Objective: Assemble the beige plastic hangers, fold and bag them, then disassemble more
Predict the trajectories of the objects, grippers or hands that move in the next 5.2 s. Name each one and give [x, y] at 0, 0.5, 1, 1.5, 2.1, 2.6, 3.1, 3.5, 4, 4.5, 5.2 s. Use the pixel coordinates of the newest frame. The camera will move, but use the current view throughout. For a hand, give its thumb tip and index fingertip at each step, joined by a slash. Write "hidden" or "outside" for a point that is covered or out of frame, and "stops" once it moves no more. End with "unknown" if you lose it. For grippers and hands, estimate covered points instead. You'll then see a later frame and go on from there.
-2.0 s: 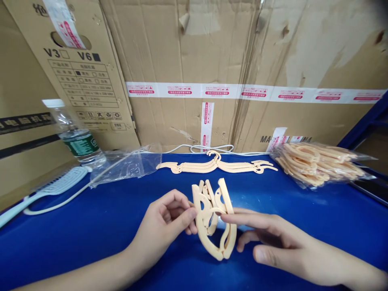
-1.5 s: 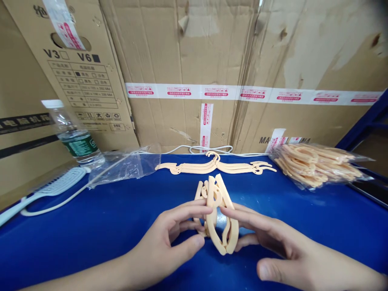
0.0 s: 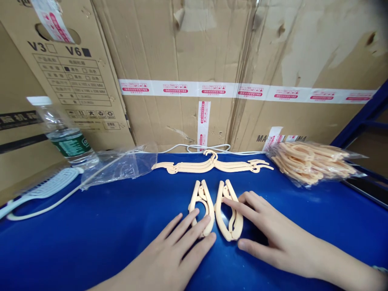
beige folding plastic hanger: [201, 207] [189, 206] [187, 204] [191, 200] [194, 198] [194, 196] [193, 198] [192, 198] [190, 205] stops
beige folding plastic hanger: [229, 210] [217, 208] [214, 210] [220, 207] stops
left hand: [204, 288]/[221, 239] outside/[210, 236] [194, 280]/[207, 233] [201, 284]/[214, 228] [193, 249]/[209, 226] [197, 265]/[213, 220] [204, 285]/[219, 225] [201, 279]/[218, 225] [181, 201]/[184, 210] [176, 204]/[171, 222] [179, 199]/[182, 215]
right hand: [240, 239]/[223, 200] [238, 232]/[222, 201] [241, 253]/[214, 224] [238, 234]/[220, 221] [237, 231]/[221, 219] [239, 226]/[226, 202] [238, 228]/[223, 205] [238, 224]/[225, 206] [245, 195]/[237, 187] [246, 186]/[238, 170] [249, 182]/[244, 180]

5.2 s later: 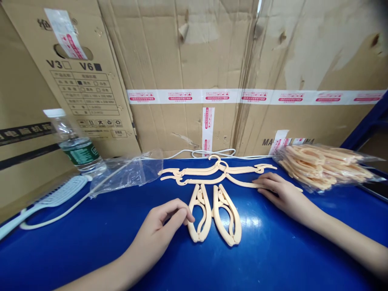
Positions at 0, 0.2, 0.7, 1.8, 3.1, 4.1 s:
beige folding plastic hanger: [226, 175] [226, 175] [237, 161] [222, 177] [224, 195] [225, 237]
left hand: [188, 207]/[191, 224] [184, 204]/[186, 225] [179, 194]/[176, 181] [185, 198]/[191, 198] [188, 199]/[187, 198] [214, 229]/[212, 218]
right hand: [258, 188]/[252, 186] [258, 187]/[256, 190] [265, 184]/[265, 184] [271, 194]/[260, 186] [269, 190]/[261, 176] [260, 268]/[234, 232]

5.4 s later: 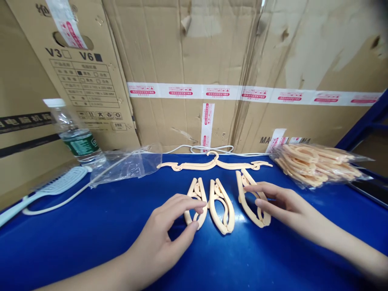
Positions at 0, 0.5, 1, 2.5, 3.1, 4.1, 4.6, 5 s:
beige folding plastic hanger: [196, 198] [194, 201] [185, 199] [184, 194] [185, 192] [182, 197] stops
beige folding plastic hanger: [221, 206] [219, 206] [209, 201] [207, 198] stops
beige folding plastic hanger: [253, 198] [241, 202] [232, 200] [230, 197] stops
left hand: [195, 220]/[209, 209] [214, 286]/[227, 230] [209, 289]/[220, 228] [204, 261]/[216, 221] [187, 217]/[196, 208] [183, 210]/[188, 215] stops
right hand: [253, 200]/[241, 188] [245, 222]/[234, 194] [246, 225]/[231, 193] [248, 234]/[227, 209] [250, 224]/[232, 206] [250, 217]/[233, 206] [250, 211]/[237, 203] [254, 190]/[245, 182]

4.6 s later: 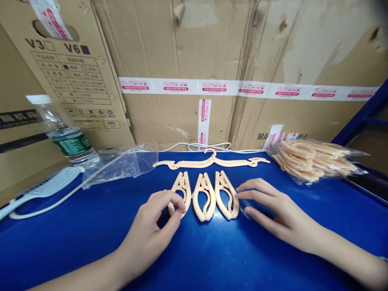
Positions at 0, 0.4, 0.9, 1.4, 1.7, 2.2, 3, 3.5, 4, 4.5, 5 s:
beige folding plastic hanger: [213, 160] [213, 160] [214, 161] [217, 163] [220, 166] [228, 153] [231, 145] [223, 157] [217, 169] [214, 170] [218, 175]
left hand: [179, 207]/[183, 215] [178, 207]/[182, 216] [177, 210]/[182, 219] [180, 210]/[185, 218] [180, 209]/[184, 218] [179, 199]/[183, 207] [175, 187]/[175, 190] [174, 180]/[168, 170] [182, 194]/[185, 176] [181, 189]/[186, 180] [183, 192]/[187, 183]
right hand: [248, 208]/[234, 200] [252, 187]/[243, 179] [243, 184]/[241, 163] [249, 176]/[241, 168] [249, 176]/[247, 179] [257, 171]/[260, 177] [269, 170]/[268, 170] [264, 177]/[264, 177] [260, 181]/[256, 181] [264, 183]/[244, 175] [268, 180]/[250, 176]

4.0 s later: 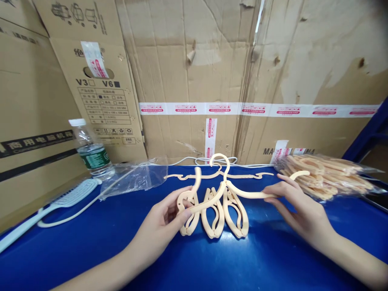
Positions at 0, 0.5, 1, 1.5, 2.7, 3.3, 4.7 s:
beige folding plastic hanger: [190, 218] [190, 218] [190, 218] [190, 218] [190, 218] [190, 218] [187, 209]
beige folding plastic hanger: [225, 184] [222, 185] [226, 190] [222, 186] [224, 235] [226, 230] [256, 213]
left hand: [193, 208]/[195, 190] [193, 203]/[196, 194] [194, 206]/[197, 197] [191, 202]/[192, 194] [210, 228]/[202, 227] [216, 245]/[218, 220] outside/[230, 252]
right hand: [269, 197]/[265, 197] [273, 200]/[252, 190] [276, 196]/[259, 192] [268, 193]/[265, 183] [270, 289]/[240, 228] outside/[238, 229] [258, 223]/[246, 202]

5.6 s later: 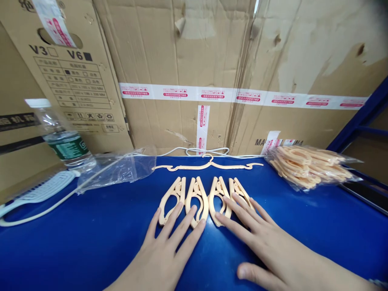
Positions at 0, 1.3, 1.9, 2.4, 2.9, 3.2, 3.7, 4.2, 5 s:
beige folding plastic hanger: [211, 163] [211, 163] [211, 163] [211, 163] [210, 163] [212, 163] [218, 161] [229, 158] [207, 179]
left hand: [208, 290]/[206, 224] [200, 272]/[203, 218] outside/[219, 240] [198, 280]/outside [199, 278]/[208, 290] [201, 284]/outside [196, 276]/[206, 280] [165, 187]/[163, 174] [176, 196]/[170, 186]
right hand: [236, 277]/[215, 217] [230, 261]/[212, 210] [237, 224]/[222, 194] [247, 194]/[238, 186] [247, 174]/[240, 161] [243, 174]/[235, 169] [248, 174]/[249, 177] [263, 186]/[256, 179] [273, 194]/[256, 185]

